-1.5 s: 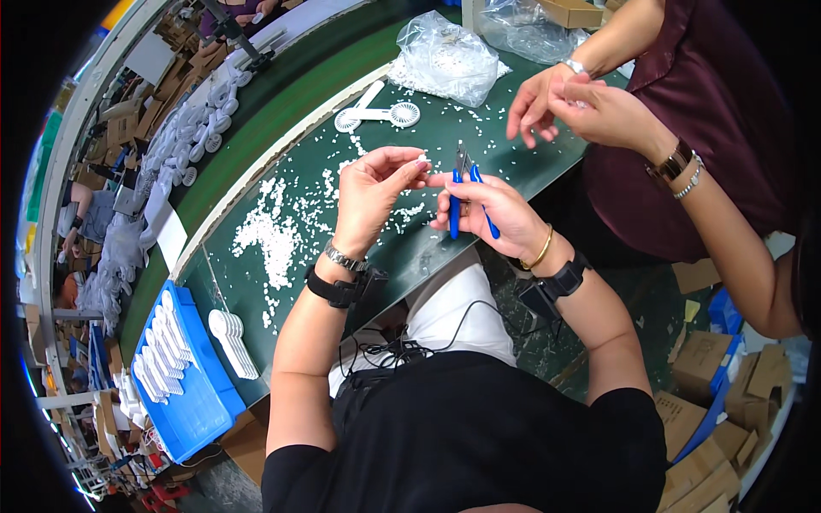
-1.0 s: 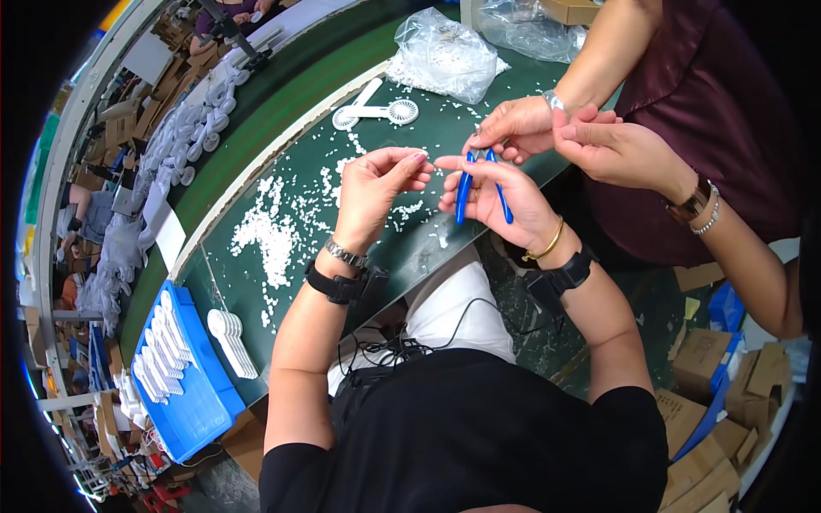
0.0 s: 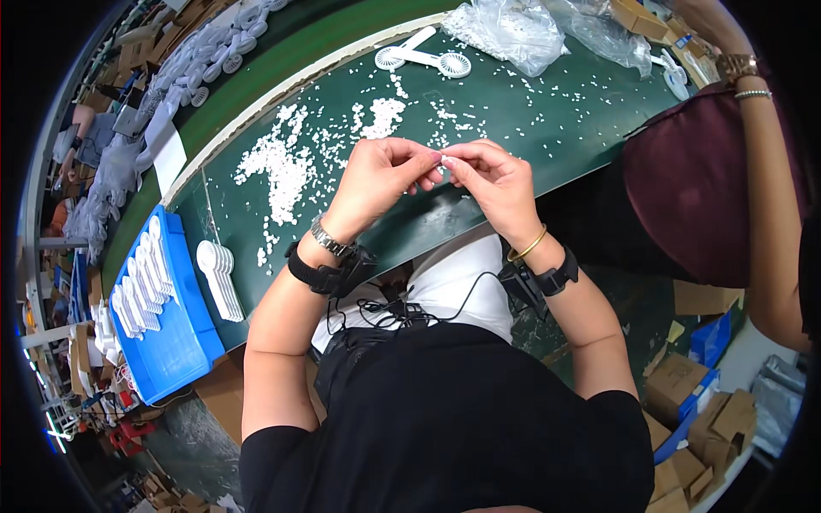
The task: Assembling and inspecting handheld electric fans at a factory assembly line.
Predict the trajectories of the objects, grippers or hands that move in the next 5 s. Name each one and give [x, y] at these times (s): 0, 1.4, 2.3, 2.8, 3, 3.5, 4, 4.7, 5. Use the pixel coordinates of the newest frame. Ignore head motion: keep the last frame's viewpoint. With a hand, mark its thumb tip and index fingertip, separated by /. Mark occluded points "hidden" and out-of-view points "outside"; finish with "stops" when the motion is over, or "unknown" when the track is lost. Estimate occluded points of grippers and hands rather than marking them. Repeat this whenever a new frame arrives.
white handheld fan shell: [437, 60] [425, 53] [257, 279] [263, 276] [273, 272] [301, 271] [315, 269] [322, 264] [324, 258]
small white plastic button: hidden hidden [301, 218] [304, 235] [317, 242] [325, 262] [332, 262] hidden hidden
left hand: [433, 153]/[438, 163] [304, 257]/[314, 254] [279, 274]/[289, 261] [290, 271]/[297, 259] [302, 269]/[309, 256] [304, 266]/[335, 262] [318, 266]/[349, 263] [323, 262]/[354, 258] [326, 260]/[357, 256]
right hand: [453, 158]/[444, 149] [427, 62]/[422, 49] [308, 217]/[306, 210] [307, 231]/[308, 236] [325, 237]/[318, 243] [336, 259]/[329, 252] [345, 265]/[338, 256] [344, 259]/[339, 248] [348, 245]/[347, 232]

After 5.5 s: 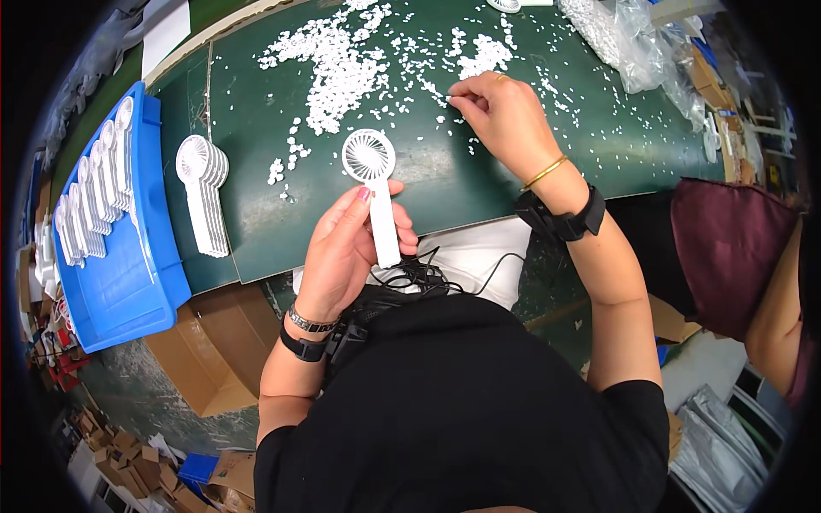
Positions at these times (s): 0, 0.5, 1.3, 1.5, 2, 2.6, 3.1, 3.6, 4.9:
white handheld fan shell: [377, 187] [376, 187] [374, 184] [367, 183] [362, 168] [357, 166] [401, 179] [415, 184] [409, 183]
small white plastic button: hidden hidden hidden hidden hidden hidden [507, 189] [456, 175] [434, 184]
left hand: [362, 189]/[399, 185] [362, 190]/[399, 185] [358, 190]/[395, 185] [353, 186]/[387, 180] [343, 167]/[373, 161] [342, 161]/[372, 155] [388, 181]/[421, 178] [395, 184]/[438, 187] [394, 185]/[430, 184]
right hand: [460, 99]/[460, 90] [453, 113]/[453, 107] [482, 100]/[480, 90] [465, 98]/[465, 96] [440, 77]/[437, 75] [473, 116]/[473, 107] [506, 193]/[535, 170] [464, 185]/[477, 160] [448, 190]/[465, 178]

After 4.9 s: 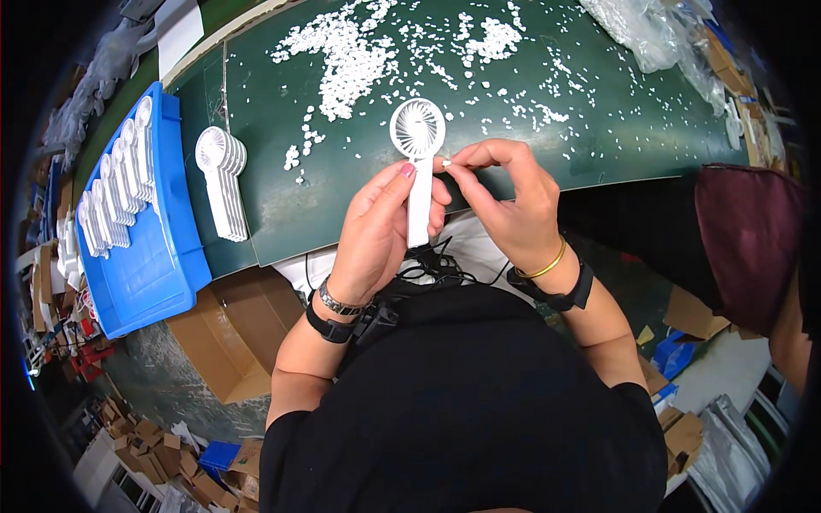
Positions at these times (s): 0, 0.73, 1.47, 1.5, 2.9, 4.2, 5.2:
white handheld fan shell: [421, 163] [429, 163] [433, 167] [435, 167] [403, 142] [208, 173] [208, 170]
small white plastic button: [445, 163] [448, 165] [432, 174] [434, 174] hidden hidden hidden
left hand: [405, 164]/[443, 164] [413, 164]/[452, 168] [418, 167]/[457, 176] [419, 168]/[457, 177] [408, 176]/[386, 145] [218, 191]/[200, 185] [348, 181]/[347, 176]
right hand: [460, 169]/[475, 155] [461, 169]/[488, 168] [444, 175]/[469, 173] [445, 176]/[469, 174] [571, 138]/[576, 124] [481, 131]/[478, 120] outside

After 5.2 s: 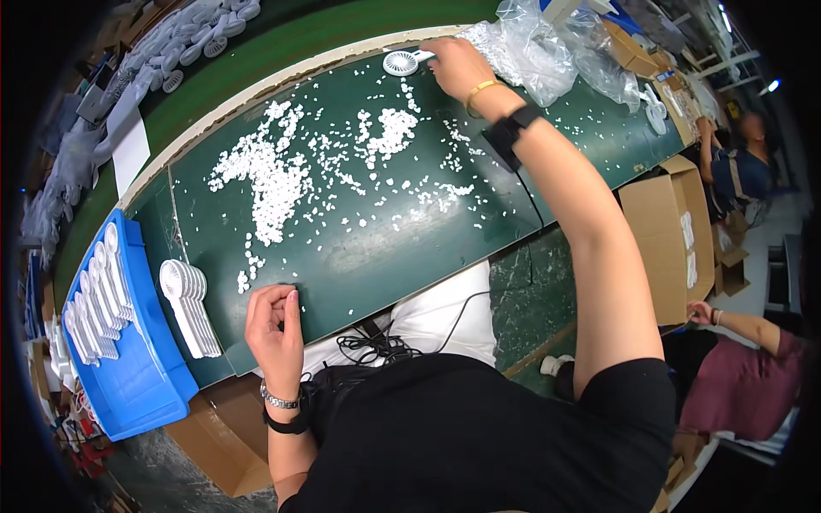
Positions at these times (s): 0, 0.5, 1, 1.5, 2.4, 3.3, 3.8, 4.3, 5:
white handheld fan shell: [418, 58] [408, 49] [303, 286] [256, 293] [276, 294] [330, 294] [341, 289] [323, 279] [323, 278]
small white plastic button: hidden hidden hidden [309, 202] [331, 222] [342, 284] hidden hidden hidden
small white plastic button: hidden hidden hidden hidden hidden hidden hidden [403, 186] [389, 196]
left hand: [292, 296]/[290, 291] [290, 295]/[290, 289] [316, 283]/[336, 270] [271, 293]/[280, 277] [274, 292]/[306, 275] [331, 291]/[363, 278] [342, 289]/[367, 279] [321, 282]/[347, 269] [323, 281]/[351, 267]
right hand: [433, 61]/[426, 51] [432, 52]/[426, 44] [348, 300]/[340, 287] [320, 197]/[320, 191] [339, 220]/[335, 231] [354, 282]/[351, 277] [358, 276]/[363, 258] [412, 183]/[412, 176] [400, 192]/[390, 199]

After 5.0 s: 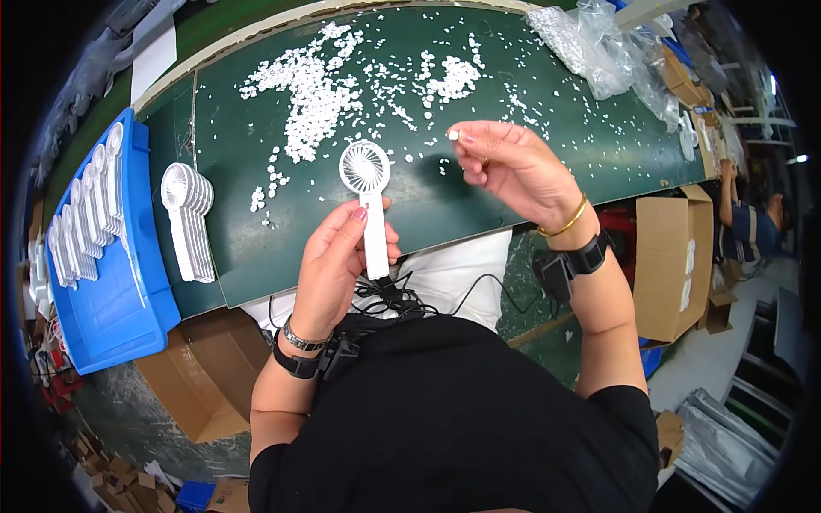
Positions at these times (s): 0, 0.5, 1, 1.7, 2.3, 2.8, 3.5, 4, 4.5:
white handheld fan shell: [371, 199] [386, 206] [388, 209] [395, 215] [162, 213] [173, 214] [181, 197] [83, 266] [108, 253]
stack of white fan shells: [190, 219] [190, 219] [190, 219] [190, 219] [190, 219] [190, 219] [192, 202] [95, 267] [117, 254]
small white plastic button: [453, 135] [391, 217] [388, 219] hidden hidden hidden hidden hidden hidden
left hand: [358, 209]/[388, 201] [370, 216]/[401, 211] [374, 219]/[403, 214] [399, 253]/[392, 223] [177, 232]/[157, 226] [187, 229]/[169, 225] [210, 223]/[187, 237] [120, 276]/[112, 279] [133, 271]/[126, 282]
right hand: [467, 133]/[453, 138] [405, 219]/[401, 212] [399, 221]/[398, 213] [398, 221]/[408, 150] [409, 198]/[417, 146] [419, 195]/[425, 155] [417, 193]/[420, 155] [422, 191]/[423, 155] [424, 187]/[423, 154]

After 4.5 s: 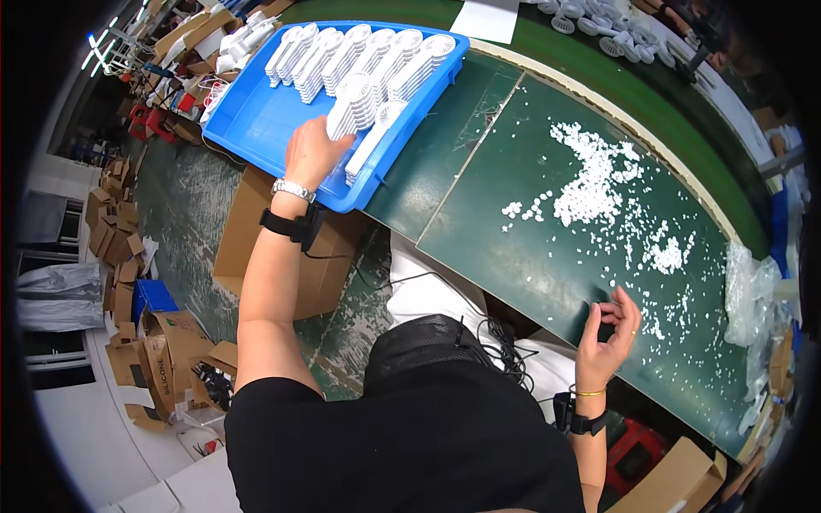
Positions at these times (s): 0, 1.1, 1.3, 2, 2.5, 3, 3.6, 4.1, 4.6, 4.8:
white handheld fan shell: [345, 101] [347, 107] [360, 106] [358, 122] [347, 116] [354, 113] [350, 109] [362, 106] hidden hidden
stack of white fan shells: [353, 112] [353, 119] [364, 116] [360, 129] [352, 124] [359, 120] [355, 116] [365, 117] hidden hidden
left hand: [352, 136]/[333, 134] [341, 129]/[325, 129] [356, 131]/[340, 129] [365, 139]/[347, 133] [347, 136]/[329, 133] [355, 147]/[337, 148] [351, 146]/[336, 141] [345, 122]/[325, 101] [561, 281]/[550, 278] [572, 296]/[561, 291]
right hand: [600, 307]/[620, 287] [598, 306]/[619, 285] [599, 306]/[620, 285] [600, 308]/[619, 288] [599, 305]/[618, 285] [599, 306]/[617, 285] [599, 306]/[616, 286] [593, 310]/[612, 292] [666, 388]/[686, 385] [670, 425]/[682, 427]

